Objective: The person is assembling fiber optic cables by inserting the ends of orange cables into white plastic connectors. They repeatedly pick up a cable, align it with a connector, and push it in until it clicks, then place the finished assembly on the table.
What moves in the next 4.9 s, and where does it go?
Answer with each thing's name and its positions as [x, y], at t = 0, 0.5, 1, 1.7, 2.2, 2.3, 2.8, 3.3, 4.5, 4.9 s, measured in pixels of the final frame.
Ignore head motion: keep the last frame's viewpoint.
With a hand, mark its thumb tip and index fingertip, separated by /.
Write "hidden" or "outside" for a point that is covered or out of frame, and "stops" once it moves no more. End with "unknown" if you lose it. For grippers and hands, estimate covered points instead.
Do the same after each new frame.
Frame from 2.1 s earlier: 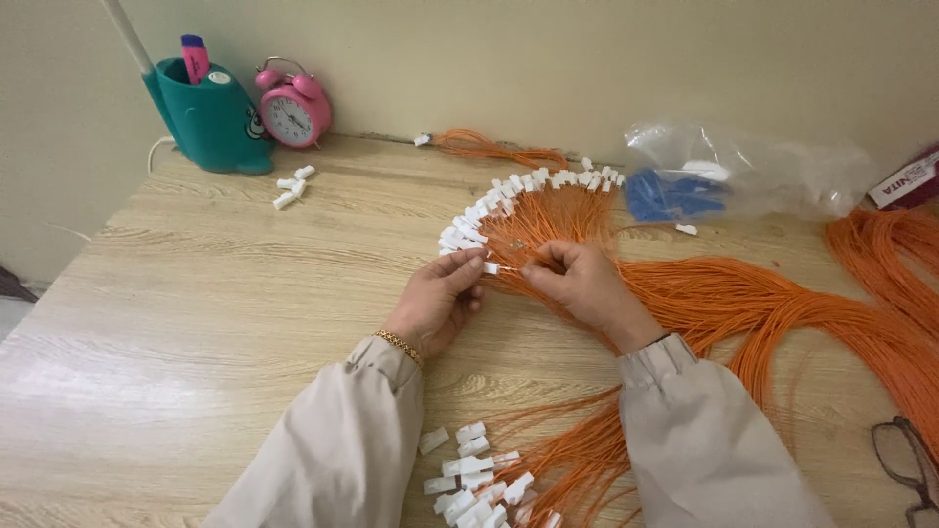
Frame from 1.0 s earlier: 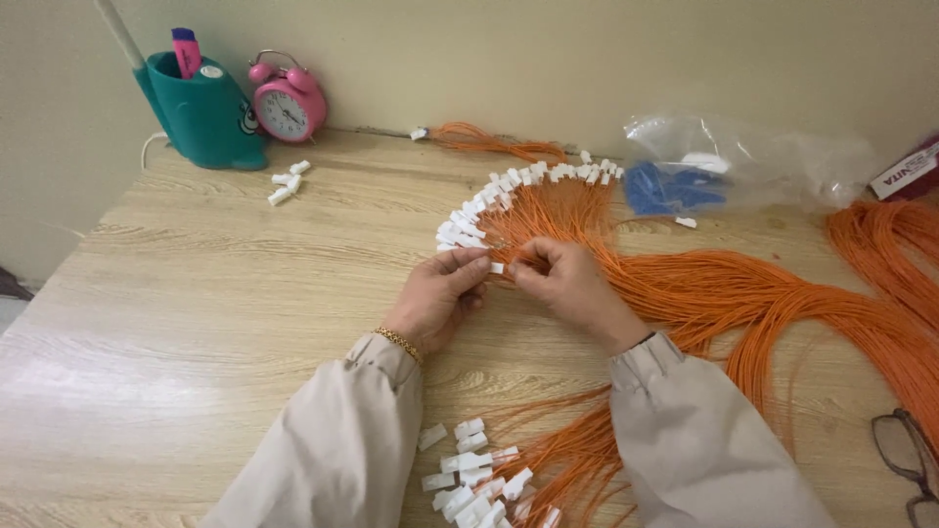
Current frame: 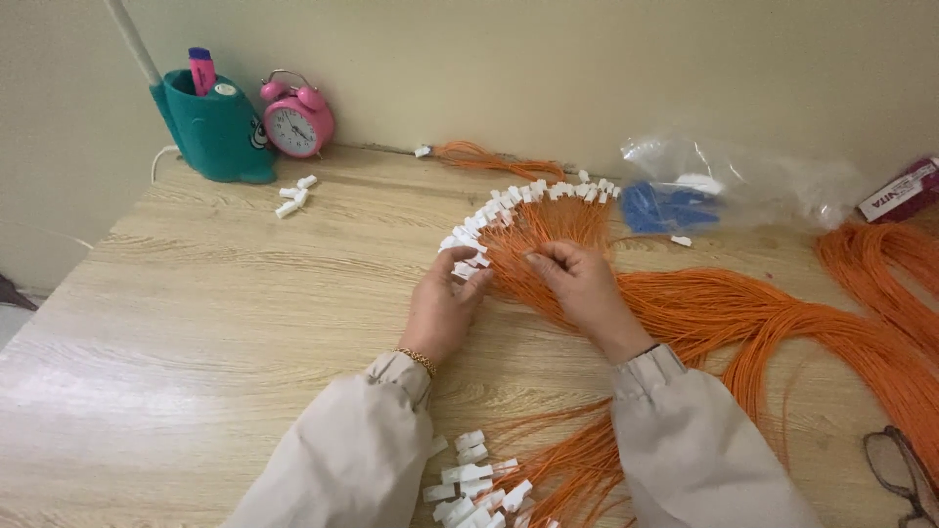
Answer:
thin orange cable: [527, 255] [505, 272] [503, 268] [501, 268] [505, 270] [504, 268] [505, 269] [507, 271] [505, 274] hidden
left hand: [489, 273]/[476, 258] [489, 266]/[490, 263] [491, 269]/[495, 264] [491, 267]/[492, 272] [481, 263]/[491, 256] [478, 260]/[488, 259] [479, 262]/[491, 251] [480, 262]/[488, 254] [490, 266]/[491, 260] [480, 259]/[477, 243]
right hand: [527, 255]/[527, 264] [509, 277]/[504, 282] [508, 273]/[506, 276] [504, 271]/[506, 273] [509, 272]/[511, 276] [511, 271]/[513, 274] [513, 271]/[518, 274] [511, 274]/[516, 277] [503, 274]/[500, 279] [517, 261]/[512, 278]

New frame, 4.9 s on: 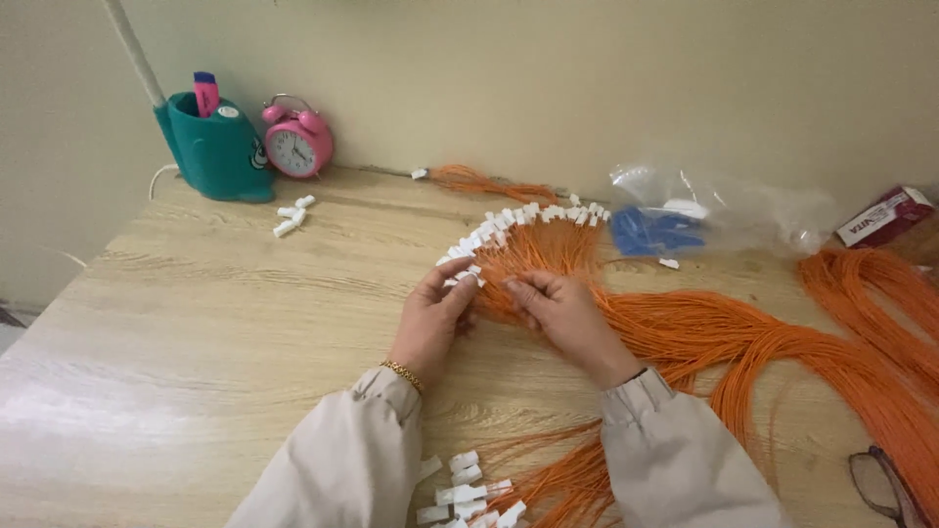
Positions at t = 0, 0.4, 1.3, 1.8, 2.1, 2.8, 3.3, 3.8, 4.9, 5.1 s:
thin orange cable: [506, 283] [492, 299] [490, 290] [494, 290] [495, 291] [501, 294] stops
left hand: [474, 280]/[471, 264] [478, 284]/[480, 282] [477, 286]/[479, 286] [486, 284]/[484, 298] [484, 286]/[484, 294] [460, 277]/[470, 271] stops
right hand: [510, 282]/[505, 299] [492, 301]/[487, 307] [491, 291]/[487, 290] [494, 298]/[493, 293] [492, 296]/[494, 297] [502, 297]/[505, 298] [510, 295]/[513, 295] [510, 298]/[511, 294] stops

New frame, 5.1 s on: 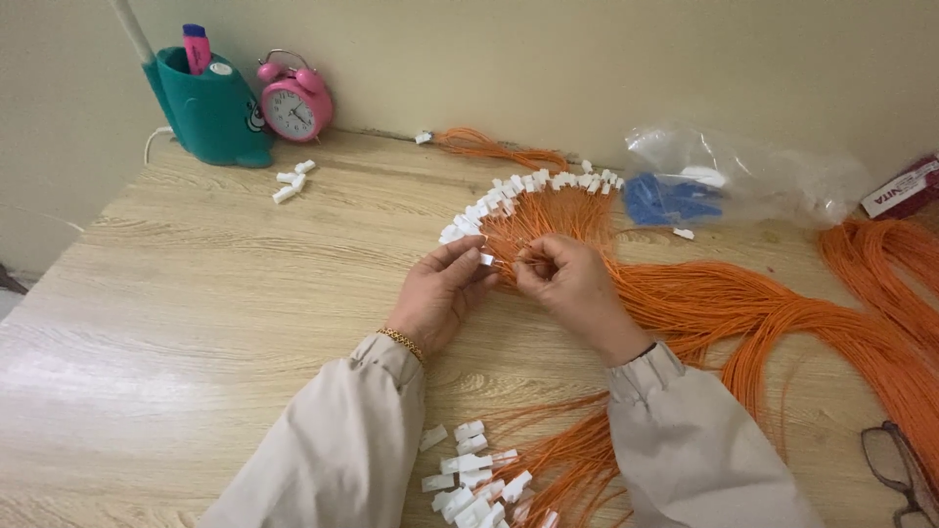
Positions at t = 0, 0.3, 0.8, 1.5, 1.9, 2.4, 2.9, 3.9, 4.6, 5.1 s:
white plastic connector: [433, 436] [433, 436] [433, 436] [433, 436] [433, 436] [433, 436] [433, 436] [433, 436] [434, 413] [458, 323]
thin orange cable: hidden hidden hidden [524, 240] [504, 259] [500, 260] [501, 256] [508, 258] [525, 249] [522, 242]
left hand: [478, 252]/[482, 241] [480, 254]/[483, 241] [484, 257]/[487, 247] [461, 249]/[459, 232] [495, 252]/[494, 240] [487, 254]/[490, 258] [485, 254]/[489, 260] [498, 260]/[493, 252] [427, 417]/[441, 410] [461, 250]/[467, 234]
right hand: [511, 270]/[515, 269] [509, 269]/[515, 268] [500, 271]/[504, 268] [526, 237]/[516, 253] [503, 257]/[495, 276] [508, 261]/[503, 271] [507, 255]/[503, 263] [514, 259]/[515, 259] [530, 251]/[528, 260] [528, 244]/[526, 253]

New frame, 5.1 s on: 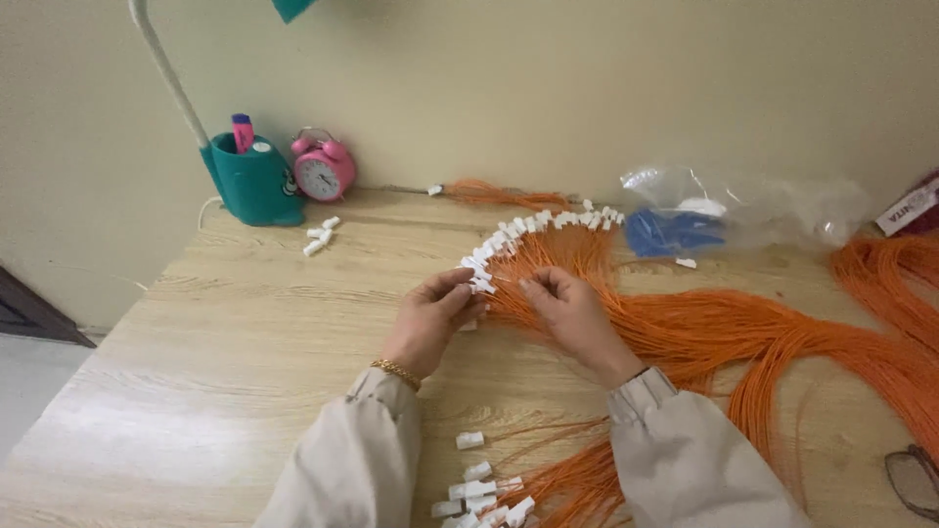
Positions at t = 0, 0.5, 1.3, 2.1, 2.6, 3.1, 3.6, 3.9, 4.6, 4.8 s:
white plastic connector: [464, 359] [482, 296] [488, 299] [494, 302] [493, 302] [495, 303] [480, 288] hidden hidden hidden
thin orange cable: [519, 282] [504, 302] [506, 302] [502, 301] [501, 300] [500, 301] hidden hidden hidden hidden
thin orange cable: hidden hidden hidden hidden hidden hidden [516, 286] [502, 304] stops
left hand: [467, 291]/[473, 276] [475, 294]/[478, 281] [481, 297]/[481, 286] [491, 299]/[488, 291] [490, 296]/[487, 289] [493, 298]/[490, 291] [473, 294]/[469, 280] [482, 285]/[481, 279] [478, 285]/[484, 281] [450, 273]/[478, 271]
right hand: [525, 283]/[525, 291] [506, 304]/[508, 305] [508, 302]/[510, 304] [503, 306]/[503, 309] [505, 304]/[503, 305] [505, 300]/[501, 305] [519, 286]/[516, 294] [507, 303]/[503, 299] [512, 295]/[505, 306] [509, 299]/[503, 312]

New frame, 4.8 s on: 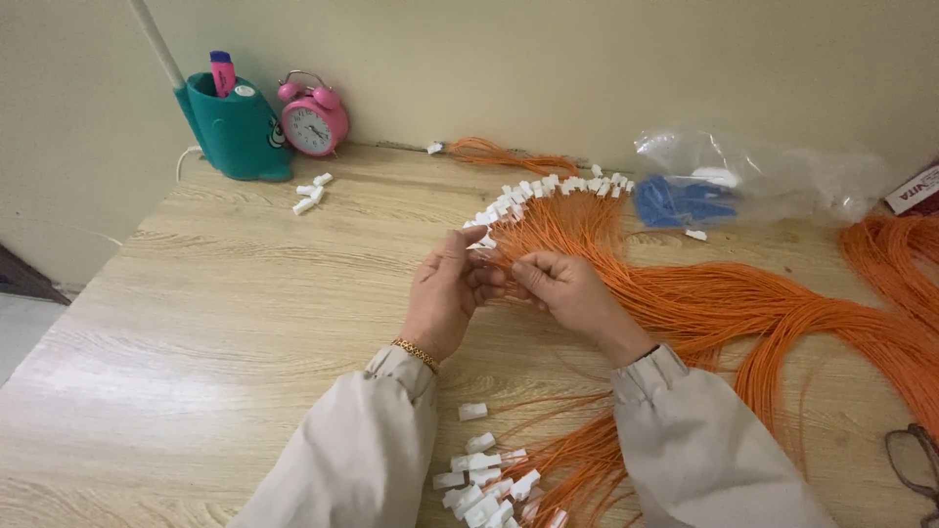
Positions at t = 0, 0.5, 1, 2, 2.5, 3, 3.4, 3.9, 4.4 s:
white plastic connector: [472, 411] [472, 411] [472, 411] [472, 411] [472, 411] [472, 394] [479, 326] [486, 255] [491, 256]
left hand: [454, 235]/[483, 234] [491, 255]/[499, 254] [489, 259]/[489, 251] [493, 264]/[485, 250] [493, 276]/[481, 251] [475, 404]/[478, 388] [484, 265]/[485, 250] [477, 256]/[484, 242] [480, 255]/[482, 242]
right hand: [516, 264]/[508, 278] [503, 280]/[506, 263] [506, 267]/[504, 268] [513, 276]/[512, 272] [514, 269]/[512, 269] [517, 262]/[515, 267] [521, 261]/[516, 265] [522, 267]/[521, 264] [522, 267]/[524, 265]

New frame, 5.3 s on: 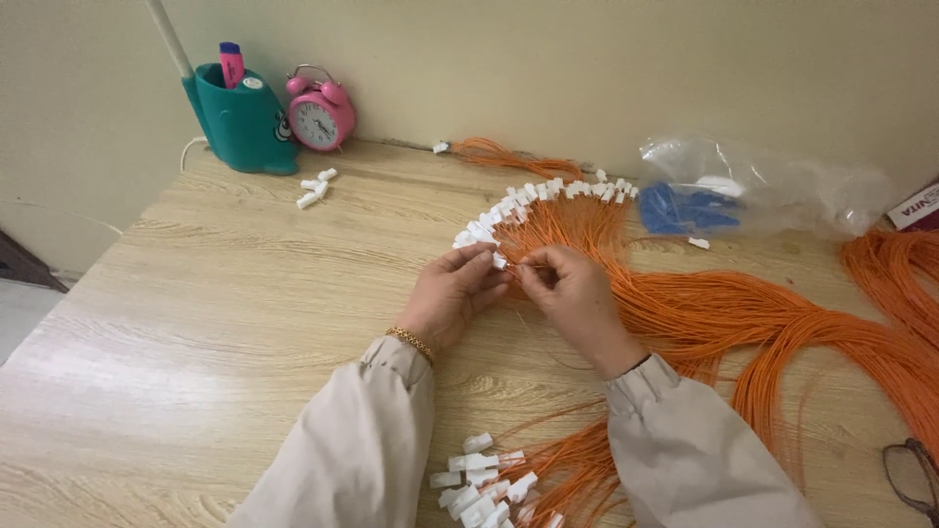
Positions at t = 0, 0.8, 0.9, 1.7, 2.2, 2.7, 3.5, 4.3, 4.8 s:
white plastic connector: [477, 441] [477, 441] [477, 441] [477, 441] [477, 441] [477, 441] [477, 441] [486, 331] [490, 275]
thin orange cable: hidden hidden hidden hidden [525, 252] [518, 251] [515, 261] [520, 253] [502, 272]
left hand: [489, 255]/[493, 248] [495, 257]/[495, 251] [499, 257]/[499, 250] [494, 255]/[493, 249] [493, 238]/[489, 223] [492, 246]/[496, 251] [489, 339]/[486, 321] [496, 315]/[486, 311] [486, 274]/[488, 266]

